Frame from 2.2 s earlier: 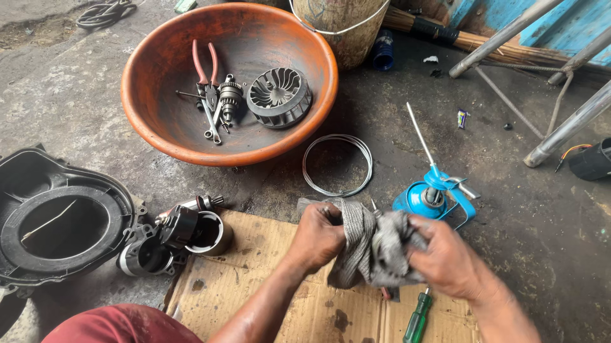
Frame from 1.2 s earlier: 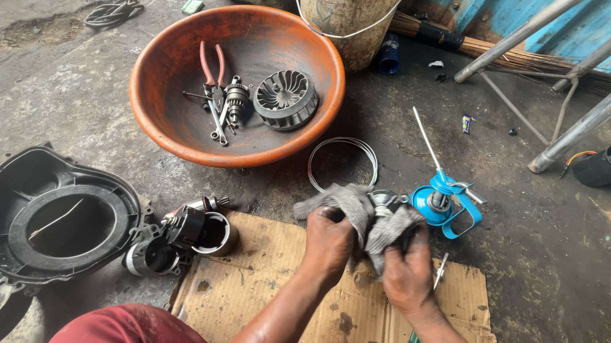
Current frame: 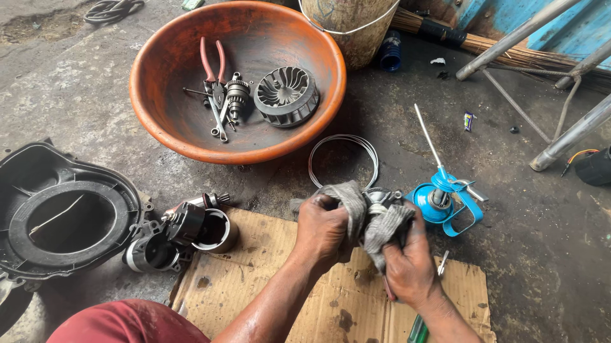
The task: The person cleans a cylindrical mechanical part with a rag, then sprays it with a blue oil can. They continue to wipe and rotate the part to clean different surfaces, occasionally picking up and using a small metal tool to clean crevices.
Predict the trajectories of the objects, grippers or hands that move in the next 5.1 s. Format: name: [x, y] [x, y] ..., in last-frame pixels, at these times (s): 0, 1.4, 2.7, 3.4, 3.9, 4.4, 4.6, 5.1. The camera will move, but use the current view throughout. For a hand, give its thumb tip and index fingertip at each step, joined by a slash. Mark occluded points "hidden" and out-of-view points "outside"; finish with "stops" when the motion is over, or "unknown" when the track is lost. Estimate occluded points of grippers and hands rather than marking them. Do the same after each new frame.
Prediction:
grey knitted rag: [368, 217] [359, 216] [371, 229] [367, 214] [382, 227] [385, 237] [366, 222] [359, 220]
cylindrical metal housing: [378, 202] [376, 207] [389, 192] [395, 197] [394, 210] [384, 223] [377, 232] [372, 230]
left hand: [360, 204]/[359, 200] [359, 201]/[362, 197] [358, 204]/[353, 208] [366, 217]/[369, 212] [366, 209]/[376, 204] [361, 200]/[381, 203] [366, 205]/[377, 211] [356, 200]/[365, 202]
right hand: [382, 234]/[391, 200] [371, 238]/[391, 207] [389, 231]/[398, 206] [387, 229]/[407, 200] [414, 223]/[402, 206] [422, 203]/[415, 189] [398, 224]/[399, 205] [398, 232]/[397, 207]

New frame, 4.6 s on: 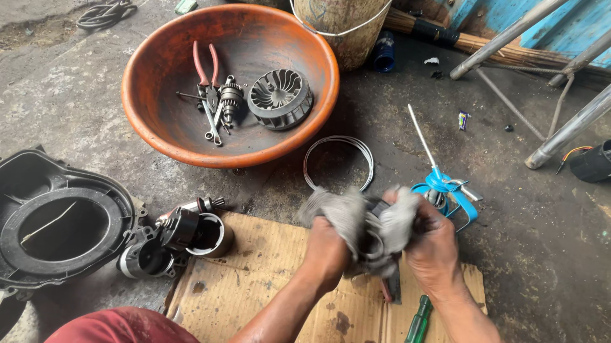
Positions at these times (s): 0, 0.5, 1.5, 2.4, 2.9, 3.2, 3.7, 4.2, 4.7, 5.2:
grey knitted rag: [361, 224] [353, 222] [368, 242] [364, 238] [383, 225] [358, 239] [357, 240] [374, 228] [347, 227] [351, 232]
cylindrical metal housing: [372, 233] [367, 231] [376, 269] [363, 255] [350, 223] [364, 257] [367, 253] [369, 235] [357, 243] [357, 262]
left hand: [360, 207]/[372, 212] [351, 201]/[359, 204] [378, 223]/[385, 226] [361, 212]/[370, 211] [320, 186]/[341, 189] [364, 218]/[372, 222] [363, 213]/[373, 217] [352, 198]/[366, 214] [351, 204]/[362, 213] [352, 210]/[363, 216]
right hand: [393, 225]/[394, 205] [392, 233]/[391, 208] [389, 220]/[400, 225] [383, 221]/[387, 205] [433, 213]/[422, 201] [379, 221]/[380, 213] [386, 223]/[395, 214] [448, 196]/[443, 188] [384, 242]/[380, 222] [376, 242]/[376, 225]

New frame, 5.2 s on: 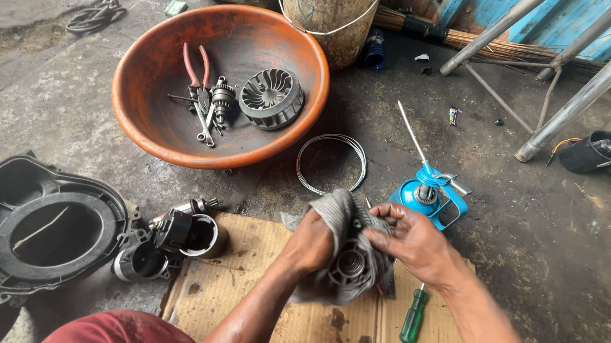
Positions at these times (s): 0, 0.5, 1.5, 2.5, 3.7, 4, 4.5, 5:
grey knitted rag: [344, 229] [351, 226] [350, 228] [350, 218] [352, 224] [347, 222] [373, 232] [370, 234]
cylindrical metal housing: [350, 257] [359, 258] [360, 260] [358, 246] [355, 258] [352, 250] [358, 236] [359, 238]
left hand: [344, 206]/[355, 212] [357, 210]/[360, 209] [360, 206]/[367, 211] [355, 215]/[360, 206] [361, 220]/[366, 212] [353, 216]/[360, 207] [339, 199]/[358, 201] [350, 210]/[358, 213]
right hand: [369, 238]/[369, 220] [374, 225]/[373, 205] [368, 222]/[374, 219] [384, 223]/[385, 206] [372, 240]/[376, 225] [386, 240]/[384, 225] [414, 202]/[396, 200] [409, 208]/[395, 211]

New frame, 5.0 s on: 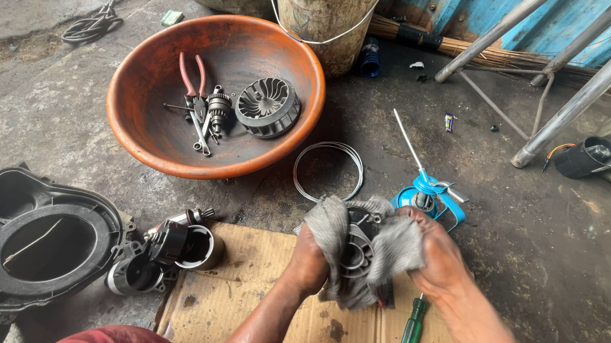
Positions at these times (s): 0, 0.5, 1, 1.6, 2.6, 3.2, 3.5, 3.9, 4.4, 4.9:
grey knitted rag: [368, 243] [357, 234] [343, 232] [322, 226] [328, 233] [330, 230] [330, 230] [330, 228] [330, 228] [331, 235]
cylindrical metal housing: [356, 248] [366, 250] [372, 254] [345, 240] [352, 240] [348, 240] [346, 240] [346, 238] [355, 245] [354, 250]
small flat grey scraping tool: [390, 295] [390, 295] [390, 295] [390, 295] [388, 238] [389, 236] [388, 237] [388, 239] [401, 228] [384, 234]
left hand: [347, 220]/[356, 221] [352, 228]/[358, 224] [362, 238]/[363, 244] [316, 196]/[346, 206] [330, 218]/[341, 210] [330, 211]/[341, 205] [329, 209]/[339, 203] [331, 208]/[341, 202] [339, 218]/[348, 208] [335, 221]/[342, 214]
right hand: [406, 217]/[392, 219] [394, 235]/[391, 220] [382, 220]/[381, 216] [382, 230]/[388, 230] [379, 243]/[378, 222] [375, 242]/[377, 221] [374, 245]/[374, 224] [375, 247]/[375, 226] [404, 221]/[395, 219] [386, 235]/[387, 230]

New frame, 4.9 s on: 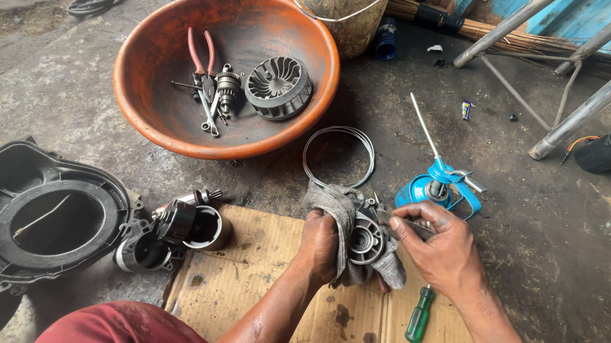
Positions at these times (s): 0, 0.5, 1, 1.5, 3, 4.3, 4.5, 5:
cylindrical metal housing: [364, 236] [366, 239] [369, 245] [367, 245] [373, 245] [366, 238] stops
small flat grey scraping tool: [396, 221] [389, 229] [387, 227] [384, 222] [384, 220] [396, 215] [394, 215] [388, 214]
left hand: [345, 207]/[352, 200] [349, 211]/[353, 206] [351, 216]/[360, 213] [350, 214]/[352, 207] [354, 216]/[362, 216] [349, 201]/[357, 199] [352, 203]/[359, 198] [352, 205]/[361, 200]
right hand: [397, 223]/[398, 218] [389, 226]/[387, 216] [387, 225]/[387, 218] [382, 224]/[384, 217] [385, 218]/[386, 215] [392, 217]/[397, 210] [390, 213]/[394, 209] [391, 213]/[392, 209]

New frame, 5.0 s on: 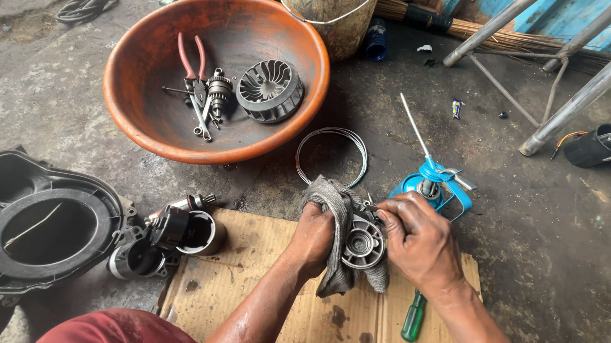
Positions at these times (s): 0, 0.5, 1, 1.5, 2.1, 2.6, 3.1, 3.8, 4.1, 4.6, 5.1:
right hand: [382, 212]/[383, 207] [366, 217]/[368, 210] [387, 211]/[387, 204] [379, 211]/[382, 202] [380, 211]/[380, 203] [385, 207]/[389, 202] stops

